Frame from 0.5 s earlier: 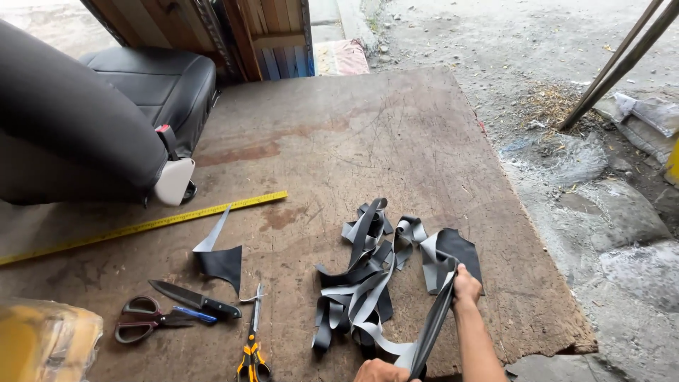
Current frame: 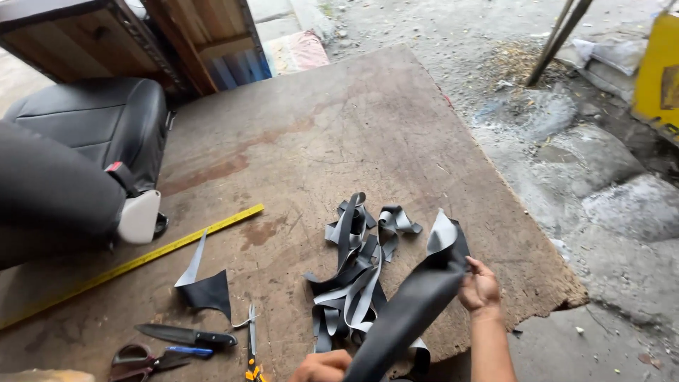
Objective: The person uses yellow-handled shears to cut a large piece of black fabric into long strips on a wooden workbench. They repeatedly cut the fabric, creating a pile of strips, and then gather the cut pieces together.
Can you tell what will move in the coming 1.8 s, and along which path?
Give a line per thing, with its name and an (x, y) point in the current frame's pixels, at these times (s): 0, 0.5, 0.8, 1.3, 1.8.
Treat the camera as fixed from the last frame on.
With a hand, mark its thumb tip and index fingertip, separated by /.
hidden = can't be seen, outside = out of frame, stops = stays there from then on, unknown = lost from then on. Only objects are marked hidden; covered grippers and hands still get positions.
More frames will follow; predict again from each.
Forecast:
large black fabric piece: (408, 308) (357, 313) (335, 295) (356, 295) (361, 289)
left hand: (356, 381)/outside (192, 357)/(204, 350) outside/(248, 381) outside outside
right hand: (468, 256)/(459, 249) (445, 263)/(441, 260) (436, 247)/(435, 245) (414, 271)/(423, 267) (404, 261)/(412, 250)

